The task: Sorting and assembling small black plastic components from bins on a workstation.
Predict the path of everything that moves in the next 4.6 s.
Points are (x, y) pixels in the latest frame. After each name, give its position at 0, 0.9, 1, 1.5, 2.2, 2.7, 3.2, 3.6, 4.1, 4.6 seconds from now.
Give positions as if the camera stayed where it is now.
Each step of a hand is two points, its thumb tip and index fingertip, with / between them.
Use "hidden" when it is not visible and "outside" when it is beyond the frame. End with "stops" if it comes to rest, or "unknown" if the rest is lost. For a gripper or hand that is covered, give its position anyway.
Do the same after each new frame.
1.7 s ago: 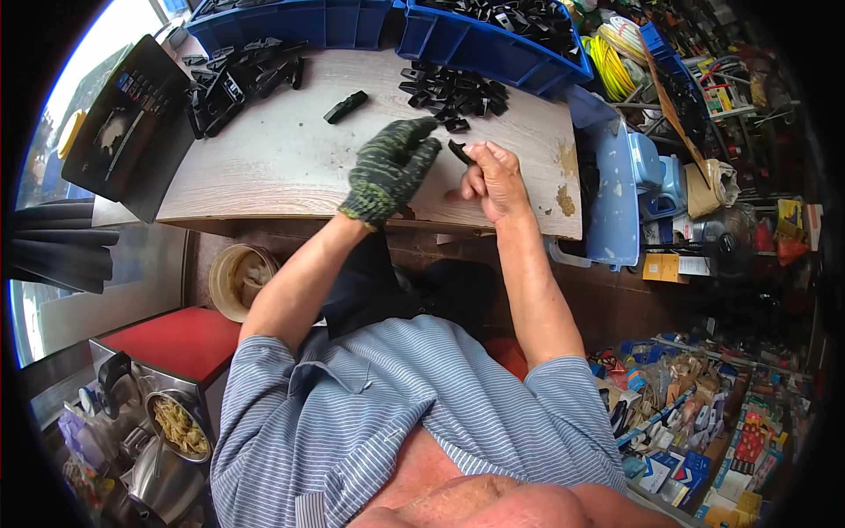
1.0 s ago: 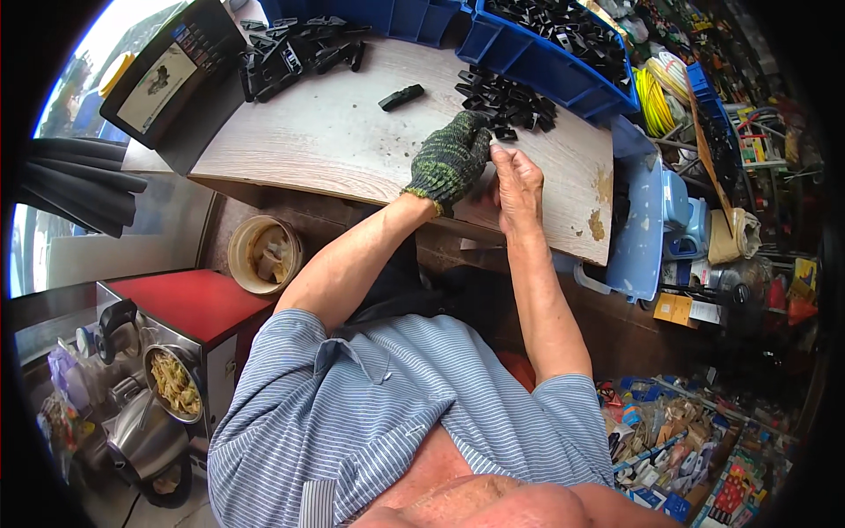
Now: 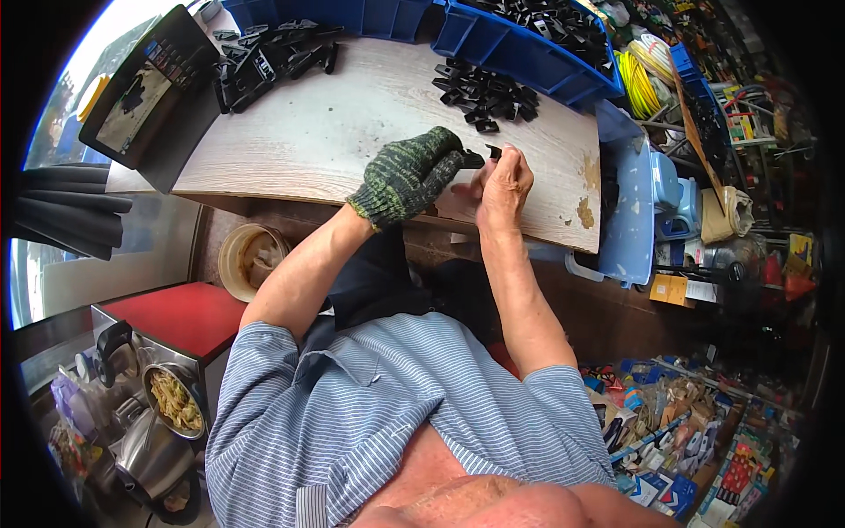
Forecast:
long black plastic housing: (467, 160) (479, 166) (480, 167) (487, 170) (603, 167) (583, 157) stops
long black plastic housing: hidden hidden hidden hidden (407, 113) (414, 114) (406, 115) (406, 115) (417, 112) (479, 161)
small black plastic clip: (487, 127) (487, 127) (487, 127) (487, 127) (487, 127) (486, 127) (484, 135) (483, 142) (481, 153) (494, 153)
left hand: (454, 161)/(456, 149) (494, 165)/(489, 150) (495, 169)/(490, 153) (300, 57)/(292, 61) (391, 138)/(408, 111) (391, 130)/(417, 107) (447, 156)/(435, 121) (468, 165)/(459, 159) (413, 119)/(401, 113) (463, 159)/(464, 150)
right hand: (511, 142)/(495, 161) (508, 152)/(503, 170) (506, 153)/(501, 170) (514, 153)/(502, 167) (615, 165)/(607, 166) (482, 134)/(493, 121) (481, 129)/(482, 138) (465, 142)/(467, 157) (490, 139)/(478, 156) (506, 147)/(490, 153)

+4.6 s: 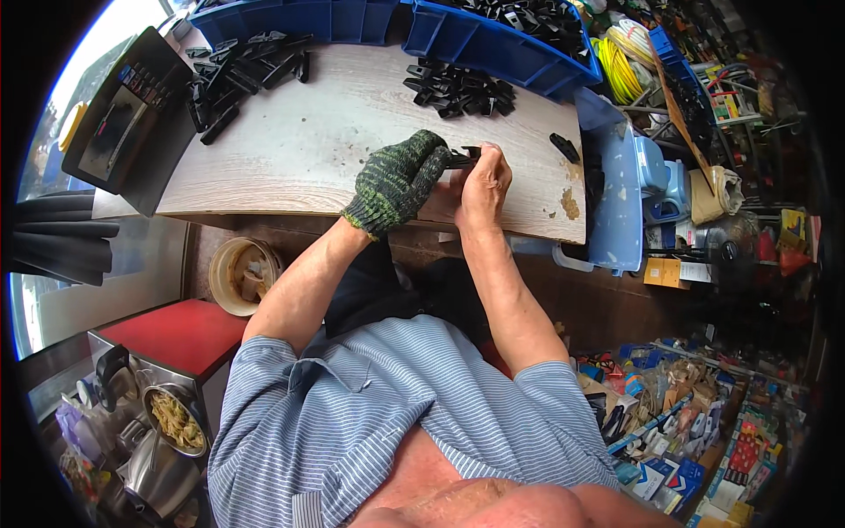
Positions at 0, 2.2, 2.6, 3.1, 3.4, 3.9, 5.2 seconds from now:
long black plastic housing: (219, 125) (219, 125) (219, 125) (219, 125) (219, 125) (219, 125) (289, 125)
small black plastic clip: hidden (444, 112) (455, 116) (472, 123) hidden hidden (458, 144)
left hand: (440, 159)/(442, 150) (453, 159)/(448, 136) (458, 157)/(456, 136) (458, 128)/(459, 117) (468, 133)/(467, 118) (453, 119)/(454, 128) (290, 136)/(282, 132)
right hand: (484, 143)/(469, 151) (446, 114)/(451, 114) (454, 121)/(460, 123) (476, 123)/(479, 128) (481, 127)/(477, 132) (469, 123)/(465, 136) (472, 130)/(460, 157)

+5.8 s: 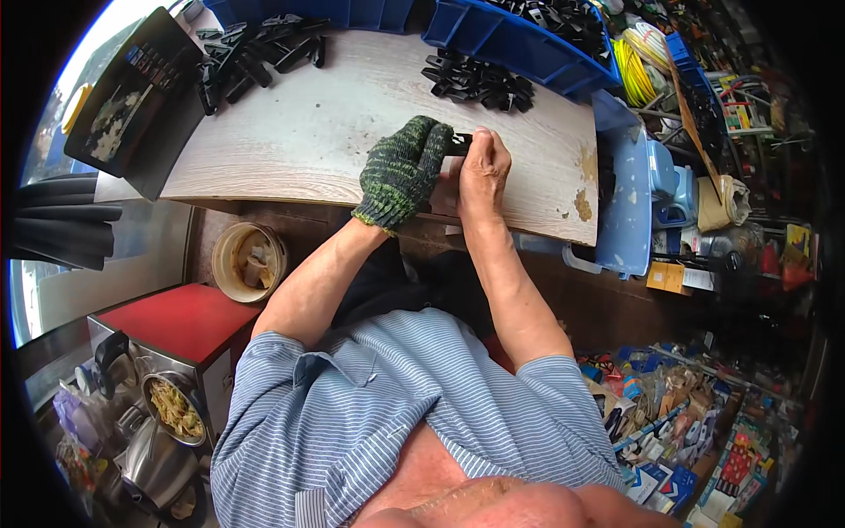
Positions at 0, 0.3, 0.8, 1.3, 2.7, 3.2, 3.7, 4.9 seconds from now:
long black plastic housing: (454, 147) (498, 144) (552, 144) hidden hidden hidden hidden hidden
small black plastic clip: (463, 137) (505, 139) (564, 146) hidden hidden hidden hidden hidden
long black plastic housing: hidden hidden hidden hidden (341, 73) (334, 92) (387, 142) hidden
left hand: (446, 143)/(447, 131) (472, 155)/(471, 136) (434, 84)/(436, 77) (443, 94)/(437, 74) (321, 92)/(335, 70) (327, 103)/(326, 87) (382, 133)/(373, 124) (495, 156)/(496, 135)
right hand: (481, 130)/(469, 145) (484, 137)/(480, 156) (574, 141)/(557, 151) (550, 136)/(536, 142) (515, 137)/(502, 152) (519, 136)/(503, 156) (519, 136)/(505, 157) (513, 147)/(506, 168)

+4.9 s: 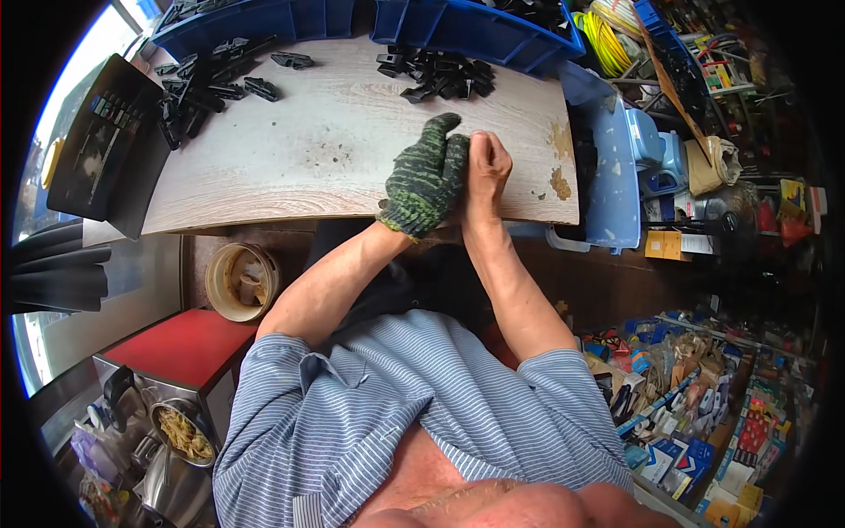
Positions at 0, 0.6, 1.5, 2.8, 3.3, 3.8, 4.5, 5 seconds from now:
long black plastic housing: (261, 88) (261, 88) (261, 88) hidden (256, 69) (306, 104) (447, 150) (455, 149)
small black plastic clip: hidden hidden (457, 120) (456, 136) (462, 136) (457, 134) (458, 136) (468, 140)
left hand: (458, 146)/(458, 123) (427, 97)/(425, 76) (444, 121)/(451, 124) (278, 77)/(262, 67) (276, 92)/(277, 72) (304, 103)/(296, 102) (430, 152)/(437, 140) (453, 150)/(450, 130)
right hand: (479, 134)/(475, 156) (537, 130)/(523, 147) (458, 126)/(451, 120) (468, 123)/(455, 149) (475, 126)/(460, 149) (473, 124)/(456, 150) (477, 127)/(458, 140) (468, 134)/(464, 155)

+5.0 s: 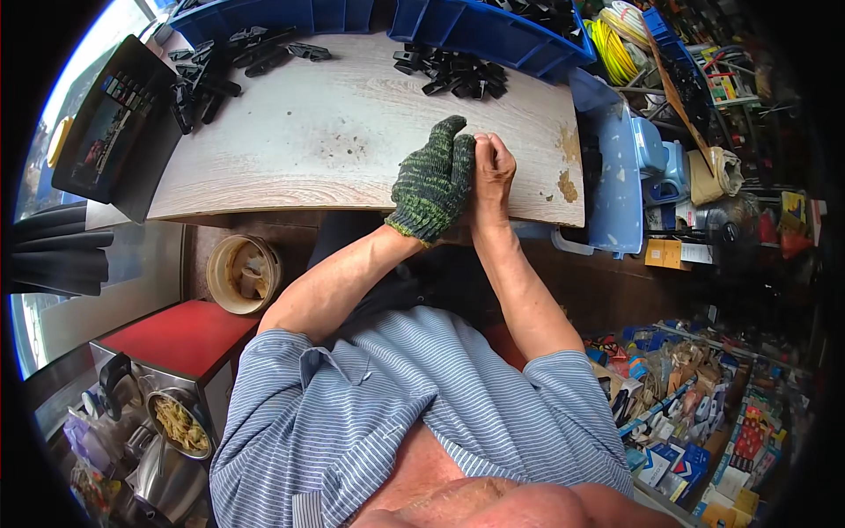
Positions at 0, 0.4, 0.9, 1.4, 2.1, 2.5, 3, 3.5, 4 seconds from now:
long black plastic housing: (267, 62) (267, 62) (267, 62) (267, 62) (302, 64) (324, 66) (361, 89) (406, 122) (475, 148)
left hand: (466, 148)/(464, 129) (438, 119)/(438, 112) (433, 83)/(442, 74) (482, 147)/(480, 114) (280, 61)/(273, 54) (335, 74)/(323, 48) (359, 98)/(358, 75) (410, 125)/(405, 122) (457, 150)/(462, 135)
right hand: (481, 134)/(476, 154) (497, 132)/(490, 153) (591, 147)/(576, 151) (488, 123)/(475, 135) (497, 124)/(480, 148) (498, 125)/(480, 145) (500, 126)/(484, 149) (505, 130)/(486, 149) (498, 131)/(485, 149)

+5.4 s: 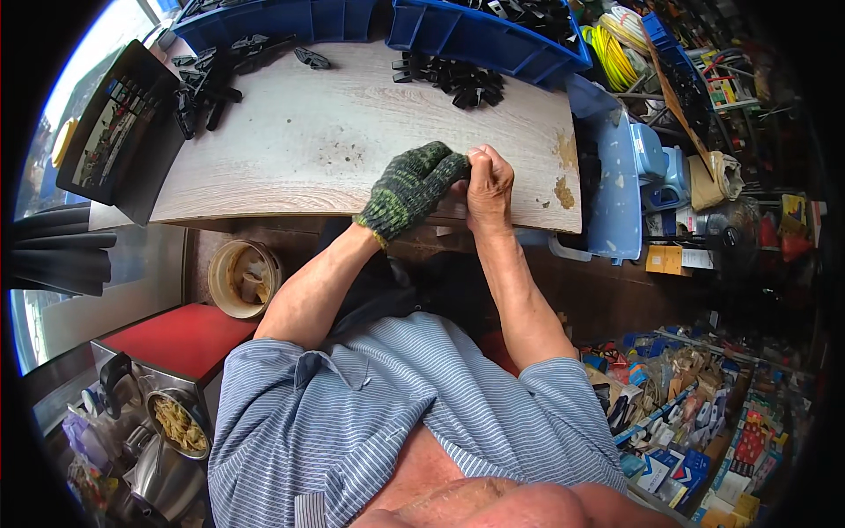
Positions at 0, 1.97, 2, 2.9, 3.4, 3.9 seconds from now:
long black plastic housing: (463, 170) hidden hidden (472, 165) (482, 169) hidden
left hand: (452, 169)/(457, 168) (481, 166)/(482, 146) (479, 165)/(481, 146) (469, 174)/(465, 159) (467, 156)/(470, 148) (411, 78)/(416, 64)
right hand: (475, 150)/(467, 168) (484, 154)/(481, 172) (484, 153)/(481, 171) (485, 155)/(478, 173) (497, 152)/(489, 166) (620, 169)/(606, 171)

